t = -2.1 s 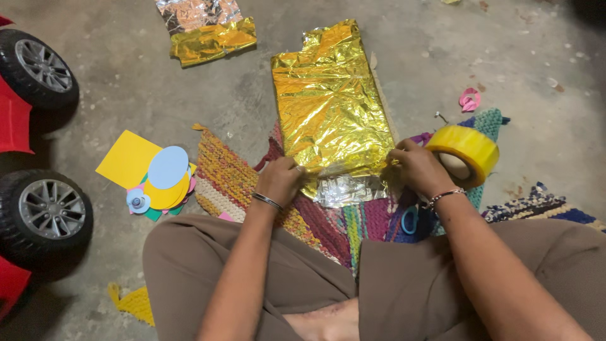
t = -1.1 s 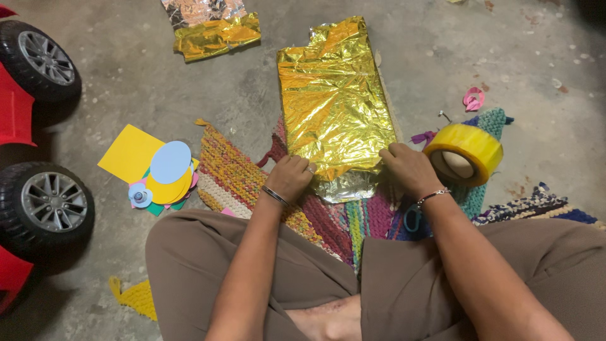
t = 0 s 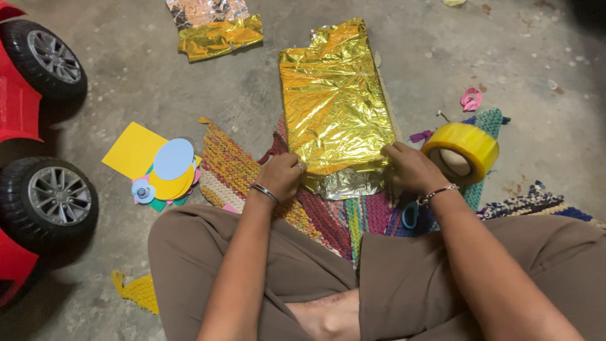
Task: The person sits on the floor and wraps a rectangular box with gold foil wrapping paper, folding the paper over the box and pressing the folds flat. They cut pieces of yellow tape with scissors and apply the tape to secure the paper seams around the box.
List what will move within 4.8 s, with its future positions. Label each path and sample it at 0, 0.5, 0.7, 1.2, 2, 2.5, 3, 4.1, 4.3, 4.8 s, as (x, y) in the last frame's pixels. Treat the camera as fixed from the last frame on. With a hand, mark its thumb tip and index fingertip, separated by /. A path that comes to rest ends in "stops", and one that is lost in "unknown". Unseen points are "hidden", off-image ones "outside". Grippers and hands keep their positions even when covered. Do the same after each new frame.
left hand: (299, 176)/(304, 170) (334, 186)/(327, 165) (372, 209)/(366, 204) (393, 212)/(388, 189) (378, 192)/(376, 197) (379, 194)/(373, 189) (372, 188)/(373, 186) (310, 183)/(318, 175) (312, 186)/(315, 181) (314, 193)/(311, 186)
right hand: (390, 171)/(386, 154) (391, 171)/(389, 157) (390, 170)/(390, 159) (387, 164)/(390, 157) (385, 166)/(391, 158) (385, 165)/(387, 157) (385, 169)/(386, 159) (393, 174)/(395, 170) (393, 176)/(393, 173) (390, 181)/(390, 173)

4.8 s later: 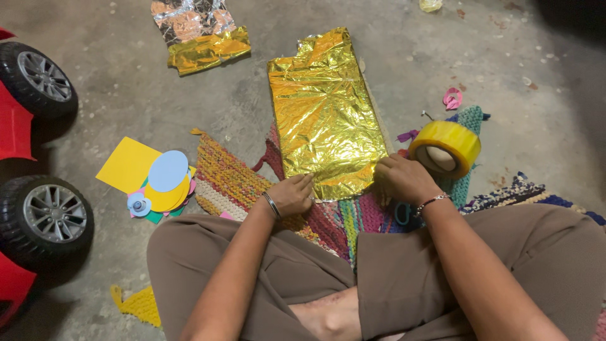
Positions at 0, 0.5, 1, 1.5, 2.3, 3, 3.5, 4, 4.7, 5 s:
left hand: (307, 197)/(305, 190) (304, 199)/(307, 188) (343, 217)/(343, 179) (340, 221)/(341, 186) (341, 220)/(343, 184) (308, 213)/(313, 201) (313, 199)/(311, 196) (310, 200)/(316, 191) (306, 198)/(311, 190) (312, 199)/(312, 193)
right hand: (381, 182)/(379, 174) (382, 191)/(367, 181) (382, 201)/(373, 184) (355, 198)/(350, 180) (371, 194)/(362, 184) (371, 197)/(369, 196) (377, 197)/(372, 195) stops

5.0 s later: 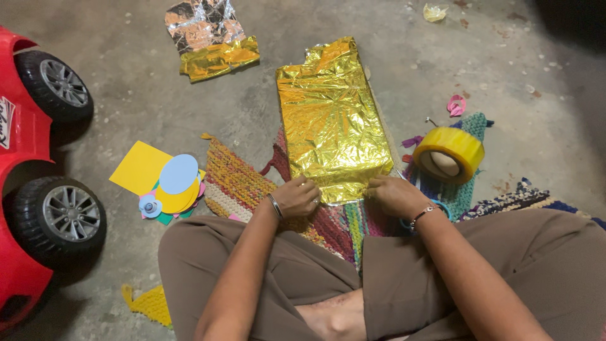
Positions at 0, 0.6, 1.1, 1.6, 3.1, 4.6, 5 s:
box wrapped in gold foil paper: (334, 121) (332, 119) (334, 118) (332, 114) (328, 110) (327, 109) (334, 111)
left hand: (313, 200)/(312, 194) (316, 196)/(316, 193) (311, 194)/(318, 189) (311, 192)/(314, 182) (325, 183)/(326, 177) (316, 169)/(306, 165) (321, 170)/(303, 171)
right hand: (380, 198)/(372, 197) (373, 199)/(369, 195) (374, 189)/(364, 182) (369, 179)/(366, 173) (361, 182)/(357, 176) (356, 163)/(362, 148) (410, 153)/(406, 148)

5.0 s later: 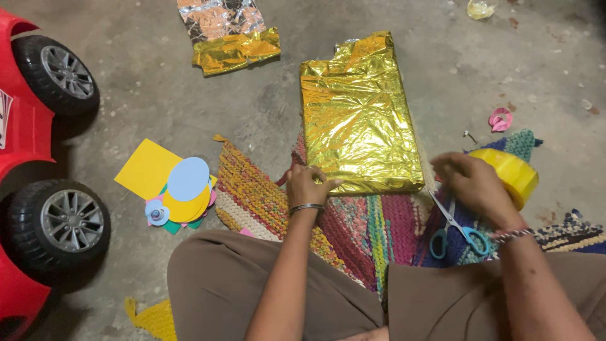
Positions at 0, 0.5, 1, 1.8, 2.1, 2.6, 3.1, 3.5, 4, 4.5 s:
left hand: (341, 182)/(321, 181) (339, 183)/(320, 181) (348, 194)/(336, 189) (375, 205)/(374, 196) (397, 226)/(403, 202) (380, 205)/(380, 185) (394, 204)/(387, 186) (402, 203)/(404, 185) (395, 211)/(397, 194) (395, 211)/(395, 197)
right hand: (443, 172)/(438, 166) (410, 210)/(417, 187) (419, 201)/(418, 191) (417, 191)/(413, 176) (414, 192)/(412, 169) (422, 190)/(423, 173) (417, 187)/(418, 180) (417, 190)/(422, 181) (416, 191)/(414, 193) (409, 186)/(412, 192)

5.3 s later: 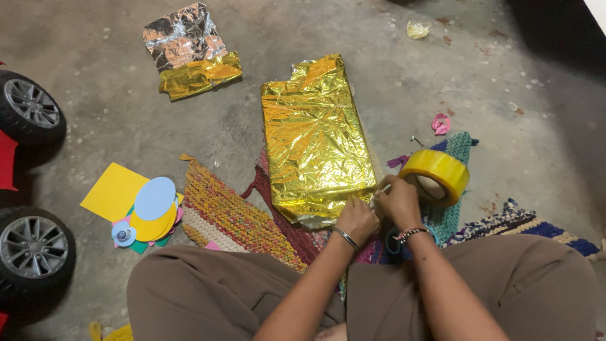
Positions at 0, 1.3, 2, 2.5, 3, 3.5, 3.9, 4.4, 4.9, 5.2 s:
left hand: (369, 215)/(363, 215) (363, 215)/(357, 210) (355, 196)/(356, 195) (367, 195)/(357, 190) (356, 187)/(355, 185) (358, 190)/(358, 184) (360, 187)/(359, 182) (324, 201)/(305, 165) (299, 192)/(290, 191) (297, 189)/(286, 188)
right hand: (378, 193)/(381, 188) (373, 205)/(370, 199) (383, 203)/(373, 190) (378, 201)/(373, 190) (388, 200)/(375, 185) (374, 194)/(371, 186) (364, 192)/(368, 189) stops

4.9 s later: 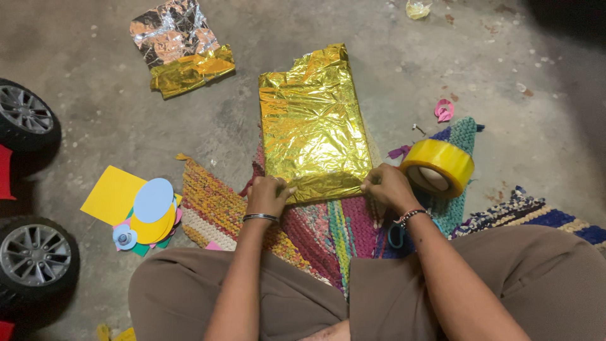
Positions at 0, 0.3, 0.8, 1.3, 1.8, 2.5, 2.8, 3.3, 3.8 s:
box wrapped in gold foil paper: (314, 128) (314, 128) (305, 131) (304, 132) (302, 132) stops
left hand: (295, 191)/(286, 189) (293, 188)/(282, 186) (290, 191)/(277, 193) (324, 181)/(316, 166) (355, 181)/(345, 177) (355, 181)/(345, 180) (357, 179)/(348, 177) (358, 179)/(351, 173) (355, 179)/(347, 176)
right hand: (363, 188)/(369, 186) (363, 187)/(369, 183) (364, 185)/(366, 185) (361, 184)/(368, 184) (361, 184)/(366, 186) (370, 185)/(380, 191) (378, 182)/(376, 186) (370, 190)/(369, 180) (360, 187)/(363, 185)

